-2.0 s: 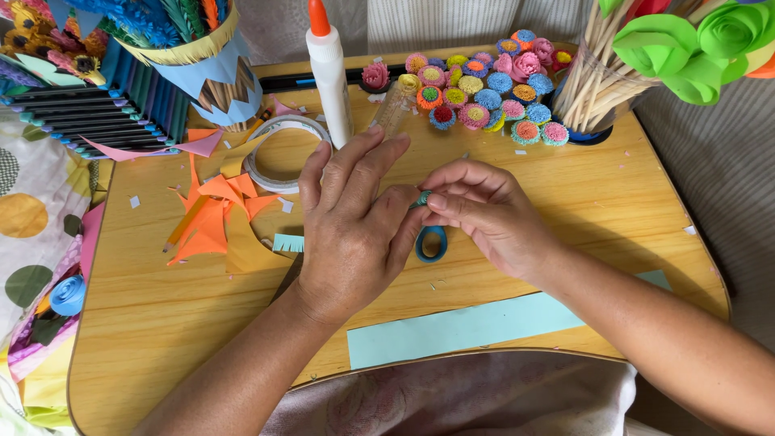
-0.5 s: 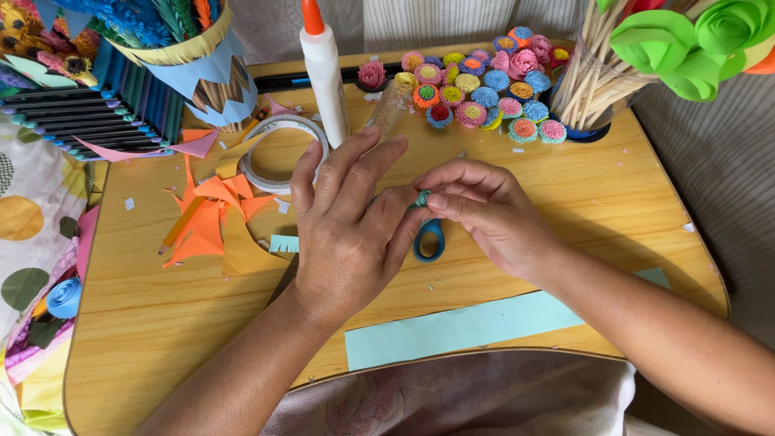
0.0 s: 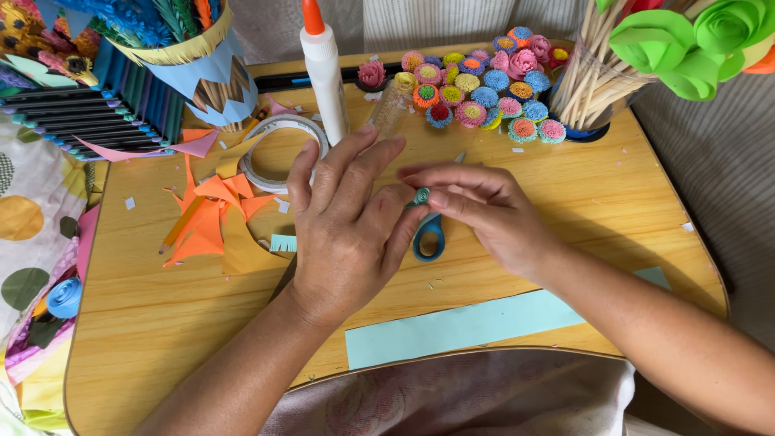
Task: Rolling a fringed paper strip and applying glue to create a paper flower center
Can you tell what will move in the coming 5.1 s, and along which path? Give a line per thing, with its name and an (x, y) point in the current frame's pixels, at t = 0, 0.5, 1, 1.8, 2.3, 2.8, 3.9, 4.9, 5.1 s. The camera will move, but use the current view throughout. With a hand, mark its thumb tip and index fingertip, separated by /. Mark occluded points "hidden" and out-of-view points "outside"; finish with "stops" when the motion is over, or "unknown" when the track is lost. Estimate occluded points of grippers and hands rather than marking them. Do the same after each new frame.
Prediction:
fringed mint paper strip coil: (420, 196) (421, 198) (427, 186) (434, 213) (438, 226) (418, 196) (427, 193) (437, 225) (443, 238)
left hand: (425, 199)/(406, 195) (430, 201)/(408, 197) (419, 200)/(406, 208) (426, 208)/(414, 210) (430, 222)/(441, 203) (417, 202)/(403, 193) (413, 202)/(405, 207) (432, 217)/(419, 206) (430, 230)/(459, 204)
right hand: (433, 200)/(414, 183) (436, 203)/(420, 182) (442, 186)/(430, 167) (445, 212)/(429, 196) (448, 219)/(422, 173) (442, 192)/(425, 179) (442, 191)/(433, 179) (445, 219)/(428, 203) (447, 227)/(407, 179)

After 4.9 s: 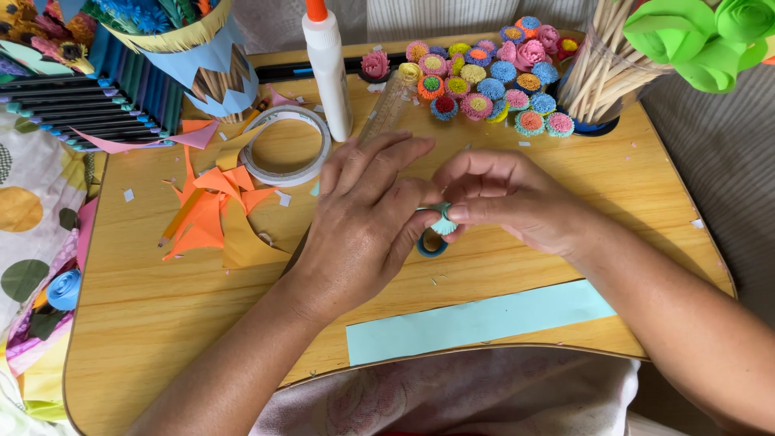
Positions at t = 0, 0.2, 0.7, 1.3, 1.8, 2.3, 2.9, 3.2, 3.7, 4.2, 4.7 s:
fringed mint paper strip coil: (443, 219) (449, 233) (429, 194) (423, 184) (425, 189) (438, 173) (435, 187) (436, 201) (450, 233) (454, 237) (429, 197)
left hand: (439, 211)/(426, 199) (436, 224)/(467, 197) (427, 198)/(415, 184) (425, 191)/(405, 183) (429, 193)/(413, 186) (418, 191)/(409, 189) (411, 194)/(407, 194) (416, 197)/(411, 198) (443, 227)/(438, 216) (445, 239)/(454, 226) (421, 202)/(417, 189)
right hand: (452, 212)/(434, 196) (454, 221)/(413, 171) (455, 178)/(432, 160) (446, 185)/(432, 173) (439, 190)/(436, 179) (452, 171)/(451, 158) (449, 182)/(443, 170) (448, 197)/(439, 186) (460, 230)/(430, 195) (455, 218)/(414, 176) (449, 195)/(431, 173)

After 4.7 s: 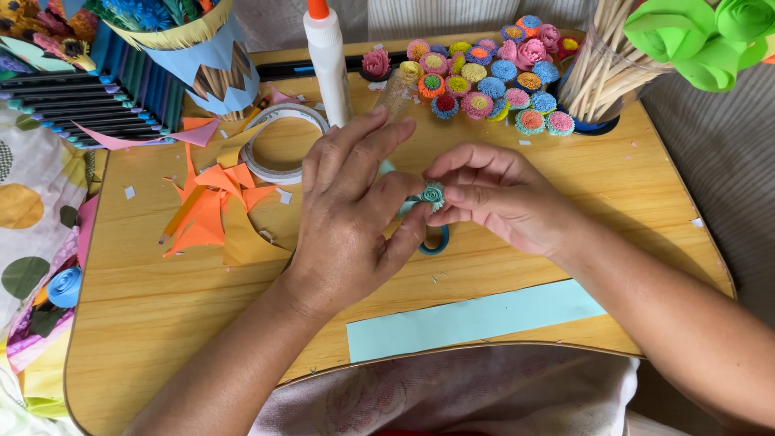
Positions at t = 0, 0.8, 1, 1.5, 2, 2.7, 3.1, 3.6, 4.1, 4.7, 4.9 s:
fringed mint paper strip coil: (431, 196) (422, 184) (426, 186) (430, 178) (431, 183) (434, 192) (442, 212) (441, 206) (400, 172) (419, 172) (422, 173)
left hand: (424, 201)/(419, 189) (418, 188)/(403, 185) (427, 190)/(411, 185) (422, 211)/(402, 207) (424, 199)/(420, 194) (415, 185)/(412, 189) (436, 205)/(435, 195) (432, 210)/(436, 192) (387, 168)/(395, 167) (409, 175)/(406, 164) (412, 176)/(411, 168)
right hand: (451, 194)/(433, 173) (444, 189)/(425, 166) (445, 192)/(429, 168) (449, 182)/(433, 160) (447, 184)/(434, 165) (444, 187)/(430, 172) (451, 204)/(421, 167) (452, 187)/(419, 168) (435, 194)/(430, 178) (425, 191)/(426, 180) (427, 189)/(432, 186)

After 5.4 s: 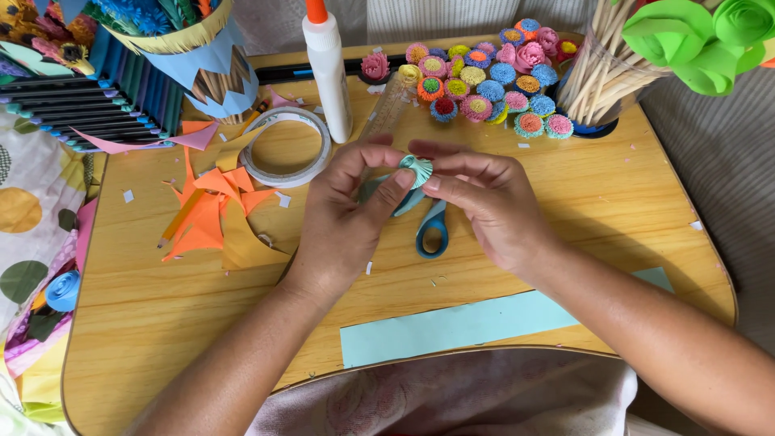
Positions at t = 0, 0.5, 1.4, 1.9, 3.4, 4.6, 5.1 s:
fringed mint paper strip coil: (418, 170) (422, 173) (394, 160) (423, 180) (431, 173) (433, 199) (435, 189)
left hand: (408, 173)/(406, 160) (417, 178)/(411, 167) (388, 157)/(383, 154) (425, 188)/(408, 183) (412, 186)/(405, 190) (415, 196)/(412, 193) (415, 184)/(403, 158)
right hand: (428, 186)/(422, 168) (430, 185)/(431, 181) (512, 105)/(463, 155) (456, 170)/(439, 154) (448, 172)/(443, 158) (440, 212)/(424, 188) (434, 208)/(430, 184)

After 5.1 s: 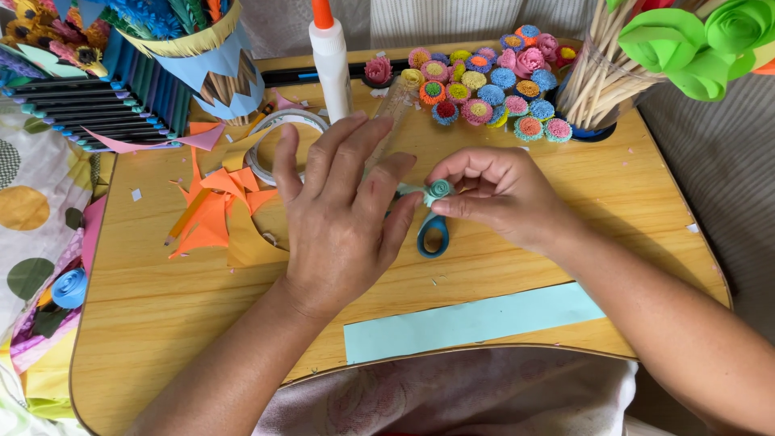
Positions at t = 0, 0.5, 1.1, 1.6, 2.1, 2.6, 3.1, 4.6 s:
fringed mint paper strip coil: (436, 191) (439, 179) (437, 180) (438, 182) (432, 195) (437, 192) (435, 203) (418, 193)
left hand: (417, 186)/(405, 161) (382, 183)/(377, 219) (381, 171)/(373, 214) (367, 179)/(409, 124) (435, 212)/(419, 150) (417, 197)/(409, 200) (419, 203)/(414, 201) (425, 193)/(399, 191)

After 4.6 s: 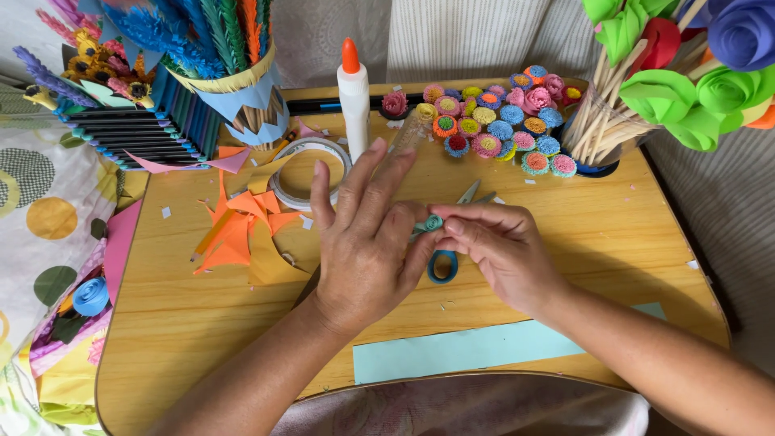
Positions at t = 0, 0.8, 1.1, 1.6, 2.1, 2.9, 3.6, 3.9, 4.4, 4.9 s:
fringed mint paper strip coil: (432, 223) (446, 207) (442, 217) (443, 231) (442, 226) (444, 233) (449, 245) (446, 249) (420, 213) (431, 226)
left hand: (440, 225)/(416, 222) (433, 227)/(430, 228) (422, 226)/(420, 228) (428, 229)/(426, 228) (425, 232)/(423, 229) (429, 236)/(426, 230) (436, 249)/(457, 220) (441, 256)/(450, 240) (417, 218)/(407, 209) (431, 227)/(417, 221)
right hand: (455, 230)/(439, 209) (463, 212)/(455, 192) (458, 219)/(448, 203) (452, 252)/(436, 219) (452, 238)/(439, 214) (444, 251)/(435, 224) (451, 264)/(426, 217) (451, 261)/(422, 209) (442, 246)/(428, 200) (453, 231)/(435, 212)

